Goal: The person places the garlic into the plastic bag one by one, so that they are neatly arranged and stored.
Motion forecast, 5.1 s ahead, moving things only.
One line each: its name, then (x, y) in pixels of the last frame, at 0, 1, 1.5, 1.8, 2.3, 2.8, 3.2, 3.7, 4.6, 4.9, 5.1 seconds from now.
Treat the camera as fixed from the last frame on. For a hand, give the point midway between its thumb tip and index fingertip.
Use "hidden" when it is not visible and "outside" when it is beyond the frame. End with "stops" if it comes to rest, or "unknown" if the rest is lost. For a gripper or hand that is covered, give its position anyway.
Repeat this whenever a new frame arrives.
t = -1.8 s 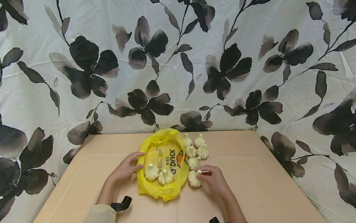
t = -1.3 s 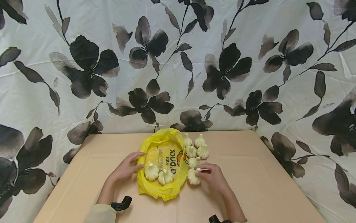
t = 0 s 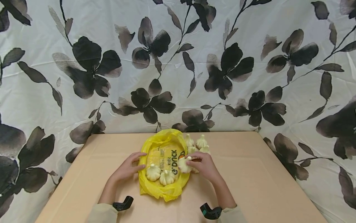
white garlic bulb: (185, 165) (173, 157) (169, 157) (167, 158) stops
left hand: (144, 161) (148, 158) stops
right hand: (185, 161) (173, 152) (170, 151) (167, 152) (166, 152) (167, 151) (170, 150) (174, 149) (185, 149) (188, 150) (189, 149)

